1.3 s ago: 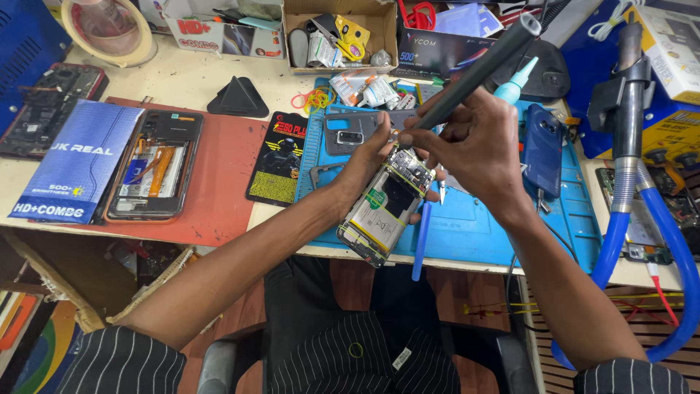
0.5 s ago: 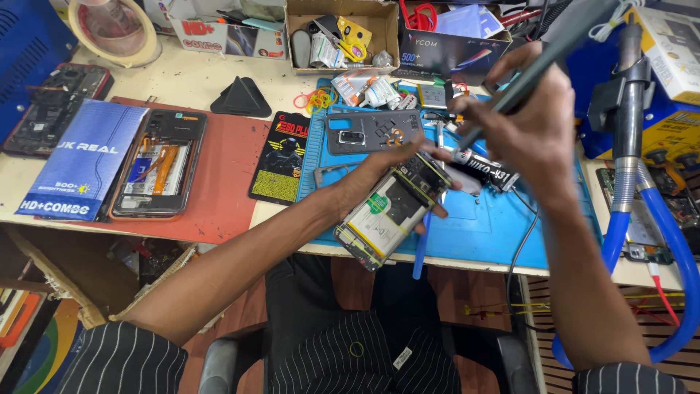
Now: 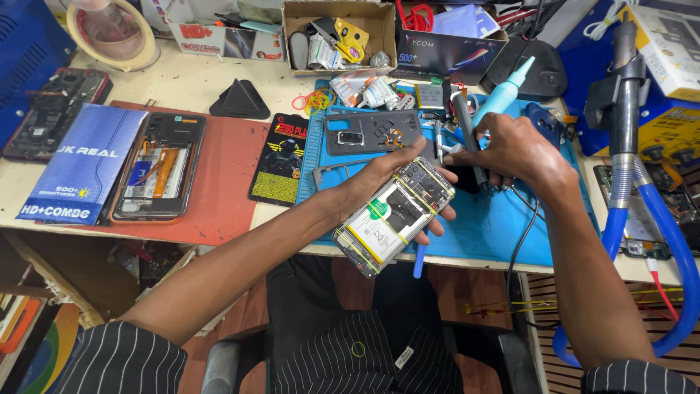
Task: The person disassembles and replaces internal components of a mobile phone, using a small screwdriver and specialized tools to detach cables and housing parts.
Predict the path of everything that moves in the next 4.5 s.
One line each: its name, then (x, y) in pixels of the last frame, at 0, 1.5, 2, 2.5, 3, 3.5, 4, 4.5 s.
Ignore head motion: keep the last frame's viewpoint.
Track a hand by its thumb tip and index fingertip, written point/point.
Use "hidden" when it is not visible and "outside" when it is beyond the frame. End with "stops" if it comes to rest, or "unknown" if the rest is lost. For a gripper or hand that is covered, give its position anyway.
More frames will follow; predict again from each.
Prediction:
opened phone with white battery: (395, 216) (385, 194) (388, 194) (392, 193) (390, 194) (382, 132) (387, 190) (382, 181)
dark grey electric screwdriver: (466, 129) hidden (452, 103) stops
yellow rubber band: (415, 197) (403, 168) (406, 171) (406, 170) (407, 170) (374, 105) (364, 199) (375, 203)
yellow rubber band: (362, 245) (370, 228) (373, 227) (372, 228) (371, 230) (404, 170) (404, 179) (395, 131)
left hand: (418, 136)/(457, 182) (415, 151)/(422, 150) (416, 156)/(425, 151) (422, 165)/(436, 158) (413, 158)/(433, 166) (368, 88)/(400, 81) (391, 91)/(444, 163) (406, 157)/(415, 135)
right hand: (455, 160)/(480, 141) (417, 149)/(433, 121) (420, 144)/(428, 130) (433, 128)/(455, 112) (462, 109)/(475, 104) (439, 121)/(414, 107) (433, 165)/(408, 143) (417, 144)/(416, 105)

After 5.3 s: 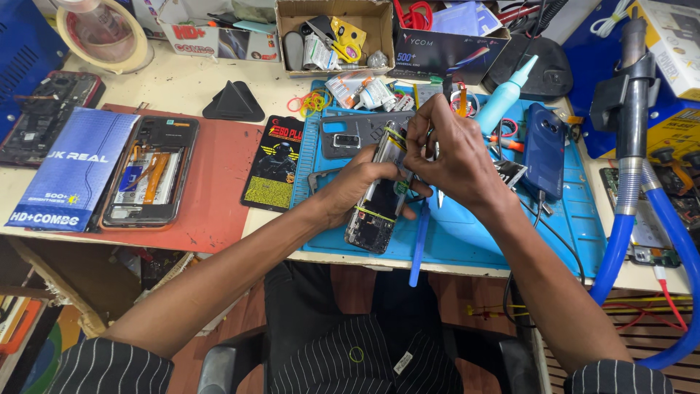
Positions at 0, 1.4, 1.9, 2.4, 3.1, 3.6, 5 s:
opened phone with white battery: (381, 192) (380, 193) (380, 193) (397, 159) (387, 161) (393, 170) (418, 170)
yellow rubber band: (374, 214) (371, 215) (370, 214) (373, 163) (388, 136) (393, 142) (432, 149)
yellow rubber band: (395, 139) (387, 179) (387, 178) (417, 154) hidden hidden hidden
left hand: (403, 171)/(420, 158) (391, 136)/(431, 154) (371, 119)/(424, 147) (310, 98)/(409, 124) (393, 154)/(406, 138) (401, 178)/(404, 155) (433, 166)/(433, 175)
right hand: (408, 148)/(424, 127) (453, 105)/(448, 97) (452, 135)/(450, 114) (453, 124)/(437, 106) (420, 131)/(432, 113) (409, 145)/(418, 132) (474, 90)/(494, 76)

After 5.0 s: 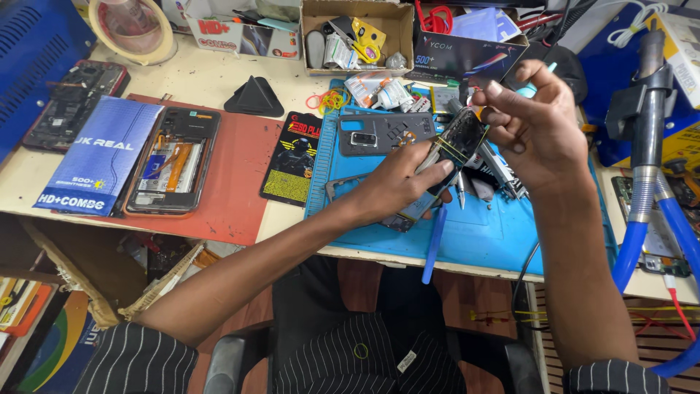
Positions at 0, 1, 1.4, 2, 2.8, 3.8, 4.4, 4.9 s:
opened phone with white battery: (435, 170) (396, 149) (406, 170) (414, 163) (412, 162) (410, 158) (415, 167) (410, 149)
yellow rubber band: (451, 149) (402, 119) (419, 141) (419, 133) (421, 128) (418, 127) (432, 130) (448, 126)
yellow rubber band: hidden (394, 164) (406, 185) hidden hidden hidden hidden (408, 158)
left hand: (451, 166)/(449, 175) (398, 124)/(414, 124) (417, 151)/(431, 144) (428, 164)/(441, 143) (423, 137)/(431, 143) (424, 132)/(431, 145) (434, 146)/(444, 146) (413, 112)/(441, 126)
right hand: (496, 92)/(518, 79) (454, 133)/(453, 124) (455, 118)/(462, 93) (433, 134)/(454, 117) (434, 140)/(453, 113) (430, 147)/(446, 125) (457, 119)/(478, 97) (503, 104)/(516, 89)

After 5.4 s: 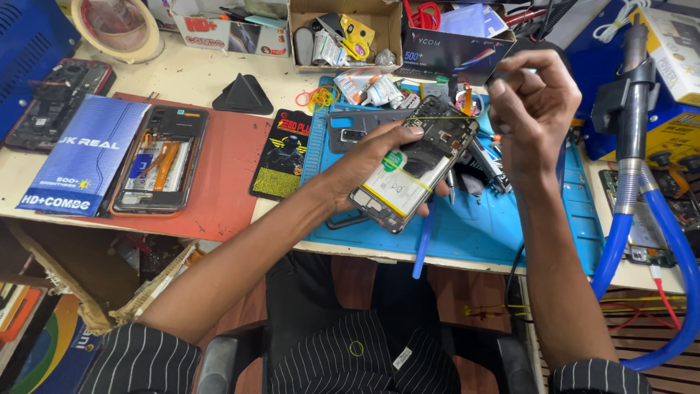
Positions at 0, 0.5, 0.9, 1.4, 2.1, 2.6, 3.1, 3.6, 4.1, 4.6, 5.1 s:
opened phone with white battery: (415, 164) (409, 158) (391, 114) (416, 186) (401, 146) (422, 163) (414, 176) (408, 179) (409, 161) (363, 132) (308, 163)
yellow rubber band: (444, 118) (415, 127) (393, 133) (368, 140) stops
yellow rubber band: (408, 175) (403, 167) (397, 131) (425, 159) (409, 125) (430, 149) (472, 131) (517, 77) hidden hidden hidden
left hand: (418, 128)/(443, 139) (399, 107)/(441, 127) (348, 87)/(395, 84) (433, 169)/(458, 176) (411, 142)/(421, 126) (427, 170)/(433, 123) (419, 172)/(446, 158) (410, 170)/(442, 162) (363, 89)/(418, 144) (355, 89)/(377, 89) (294, 97)/(327, 115)
right hand: (497, 83)/(507, 76) (458, 123)/(466, 99) (418, 147)/(409, 125) (435, 139)/(430, 127) (429, 124)/(460, 101) (475, 96)/(505, 95) (497, 87)/(529, 84) (523, 79)/(549, 76) (429, 142)/(423, 130) (426, 115)/(413, 123) (372, 144)/(365, 123)

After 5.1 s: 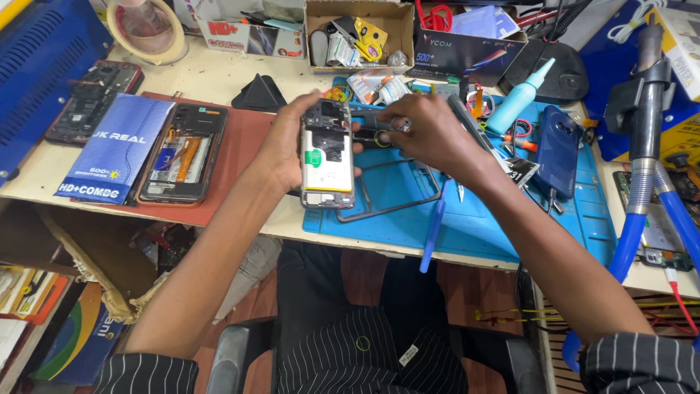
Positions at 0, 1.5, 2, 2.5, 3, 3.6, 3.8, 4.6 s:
opened phone with white battery: (327, 154) (410, 164) (411, 159) (411, 155) (414, 156) (411, 161) (381, 151) (298, 164)
black motherboard cover with camera window: (398, 124) (425, 136) (427, 137) (427, 124) (432, 126) (427, 130) (399, 115) hidden
left hand: (316, 90)/(346, 108) (401, 83)/(437, 135) (416, 95)/(443, 121) (416, 112)/(427, 124) (423, 119)/(435, 127) (413, 121)/(421, 129) (388, 113)/(387, 96) (334, 117)/(303, 114)
right hand: (390, 137)/(383, 117) (429, 137)/(427, 112) (431, 138)/(427, 107) (429, 117)/(425, 98) (434, 118)/(430, 112) (436, 108)/(420, 110) (446, 98)/(433, 93) (437, 145)/(429, 127)

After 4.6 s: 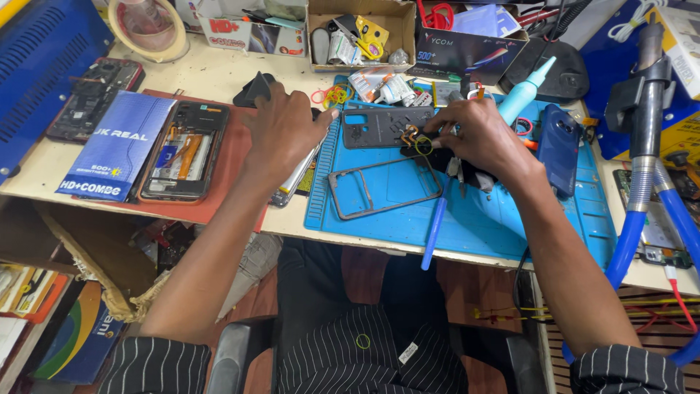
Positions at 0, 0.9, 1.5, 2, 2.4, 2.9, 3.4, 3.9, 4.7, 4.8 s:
opened phone with white battery: (297, 162) (267, 144) (267, 144) (267, 144) (267, 144) (267, 144) (267, 144) (294, 164) (396, 112) (426, 102)
grey phone back cover: (387, 127) (401, 114) (382, 121) (381, 112) (384, 111) (388, 97) (383, 135) (383, 135) (383, 135) hidden
black motherboard cover with camera window: hidden (291, 115) (291, 115) (291, 115) (291, 115) (291, 115) (291, 115) (307, 128) (403, 74) (428, 67)
small component with orange flex cable: (409, 136) (411, 131) (439, 105) (432, 109) (421, 109) (440, 104) (414, 140) (404, 149) (445, 115) (470, 102)
left hand: (333, 115)/(302, 113) (381, 141)/(389, 91) (361, 128)/(375, 95) (357, 114)/(373, 93) (356, 112)/(373, 84) (369, 120)/(378, 70) (398, 72)/(380, 78) (309, 171)/(281, 127) (405, 113)/(405, 72) (440, 94)/(435, 71)
right hand: (436, 144)/(428, 126) (425, 144)/(416, 122) (448, 103)/(446, 94) (438, 109)/(439, 104) (433, 112)/(432, 106) (449, 103)/(447, 95) (431, 140)/(422, 132) (419, 150)/(412, 141) (460, 117)/(454, 110) (488, 105)/(483, 93)

